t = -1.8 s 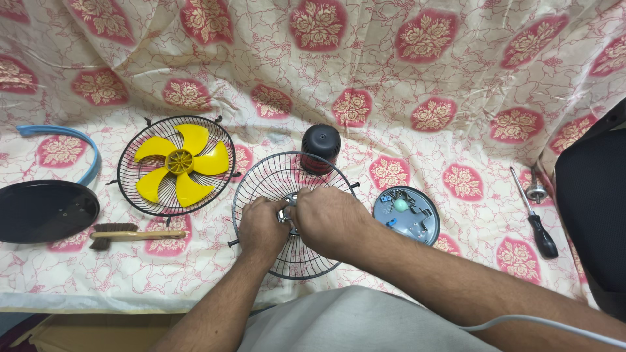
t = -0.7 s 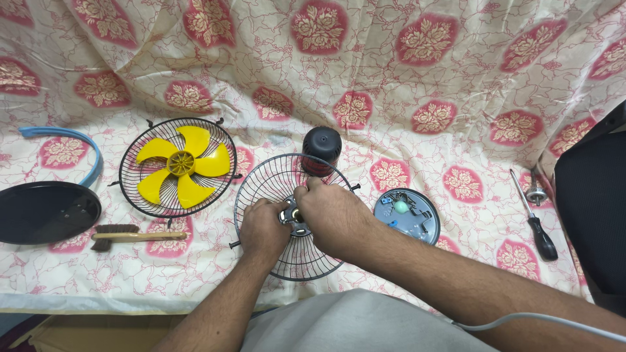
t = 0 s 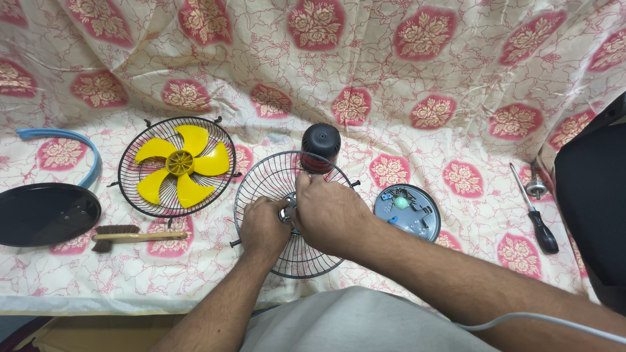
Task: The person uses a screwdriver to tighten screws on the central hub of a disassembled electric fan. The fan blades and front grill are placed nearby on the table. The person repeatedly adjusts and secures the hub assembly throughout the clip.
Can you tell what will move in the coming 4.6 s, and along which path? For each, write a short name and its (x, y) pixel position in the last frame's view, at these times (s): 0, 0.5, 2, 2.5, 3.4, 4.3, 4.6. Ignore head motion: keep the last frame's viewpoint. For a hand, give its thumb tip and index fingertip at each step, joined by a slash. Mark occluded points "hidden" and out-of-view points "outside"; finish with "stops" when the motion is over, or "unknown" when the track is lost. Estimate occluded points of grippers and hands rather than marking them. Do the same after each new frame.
right hand: (302, 214)/(314, 204) (306, 217)/(305, 194) (310, 223)/(310, 196) (320, 223)/(313, 196) (315, 221)/(309, 188) (311, 225)/(299, 203) (310, 219)/(305, 208)

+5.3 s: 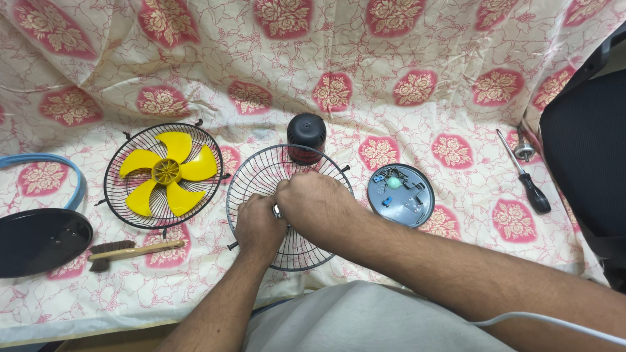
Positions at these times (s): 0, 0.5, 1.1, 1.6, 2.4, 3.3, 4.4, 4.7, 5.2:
black-handled screwdriver: hidden hidden hidden hidden hidden (322, 171) (278, 235) (267, 237) (255, 238)
left hand: (281, 218)/(281, 202) (283, 220)/(282, 203) (284, 222)/(281, 198) (284, 214)/(278, 200) (283, 222)/(281, 202) (284, 228)/(270, 206) (292, 237)/(277, 212) stops
right hand: (300, 211)/(293, 202) (293, 212)/(298, 206) (295, 209)/(300, 197) (295, 228)/(304, 225) (298, 212)/(287, 197) (351, 166)/(353, 163) (314, 234)/(310, 220) (308, 232)/(306, 221) (304, 230)/(306, 223)

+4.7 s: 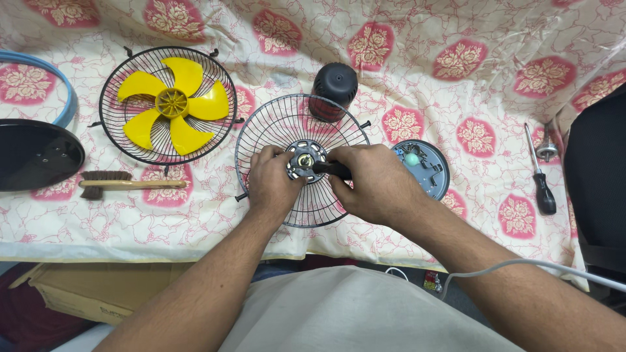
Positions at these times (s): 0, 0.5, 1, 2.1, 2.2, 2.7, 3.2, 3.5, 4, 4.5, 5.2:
black-handled screwdriver: (326, 168) (311, 167) (308, 165) (363, 133) (407, 119) (406, 186) (375, 161) stops
left hand: (304, 183)/(293, 155) (301, 181)/(297, 155) (302, 178)/(296, 154) (300, 177)/(290, 151) (301, 176)/(288, 149) (284, 146)/(270, 132) (252, 201)/(226, 201) (261, 201)/(260, 194) (256, 196)/(256, 191) (258, 188)/(225, 185) (315, 169)/(312, 158)
right hand: (333, 180)/(331, 168) (329, 177)/(330, 170) (324, 176)/(325, 168) (382, 125)/(375, 136) (426, 133)/(413, 139) (392, 203)/(401, 200) (382, 174)/(388, 177) (366, 160)/(359, 168) (362, 177)/(356, 177) (363, 173)/(357, 173) (348, 181)/(348, 183)

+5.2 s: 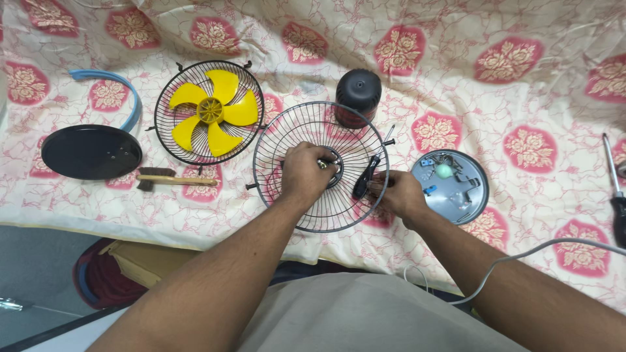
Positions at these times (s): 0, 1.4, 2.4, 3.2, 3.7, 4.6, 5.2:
black-handled screwdriver: (373, 164) (371, 159) (351, 142) (350, 132) (366, 138) (342, 136) (342, 131)
right hand: (371, 183)/(373, 185) (379, 167)/(382, 151) (357, 146)/(359, 128) (343, 131)/(365, 119) (366, 136)/(389, 125) (331, 118)/(349, 114) (339, 124)/(347, 101)

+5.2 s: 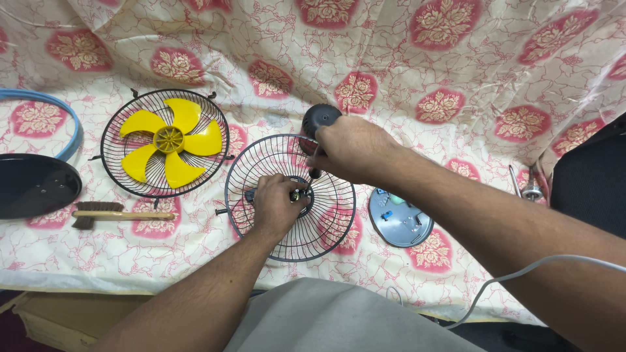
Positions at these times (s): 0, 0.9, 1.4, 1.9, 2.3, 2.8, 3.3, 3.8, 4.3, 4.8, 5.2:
black-handled screwdriver: (316, 171) (329, 154) (304, 181) (296, 187) (276, 194) hidden hidden hidden hidden hidden hidden
left hand: (308, 203)/(304, 187) (289, 214)/(282, 190) (288, 215)/(281, 192) (288, 216)/(282, 193) (289, 214)/(281, 198) (289, 211)/(278, 198) (295, 204)/(274, 191) (292, 205)/(274, 186) (291, 199)/(277, 187) (297, 209)/(275, 196) (295, 210)/(276, 197)
right hand: (317, 166)/(322, 145) (331, 147)/(348, 144) (307, 182)/(313, 165) (298, 190)/(308, 176) (278, 202)/(267, 177) (267, 199)/(257, 173) (267, 195)/(263, 171) (283, 210)/(261, 171) (266, 202)/(259, 182) (281, 196)/(285, 167) (282, 200)/(276, 165)

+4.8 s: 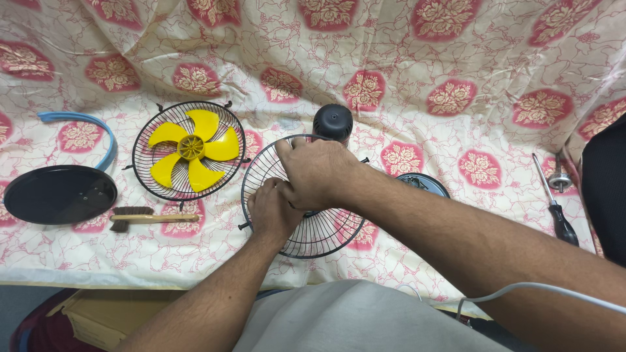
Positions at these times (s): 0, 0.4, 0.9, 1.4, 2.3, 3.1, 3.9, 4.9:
right hand: (293, 191)/(296, 163) (294, 195)/(288, 162) (296, 194)/(282, 173) (293, 185)/(294, 162) (291, 193)/(284, 173) (279, 197)/(280, 183) (288, 199)/(288, 177) (288, 184)/(297, 164)

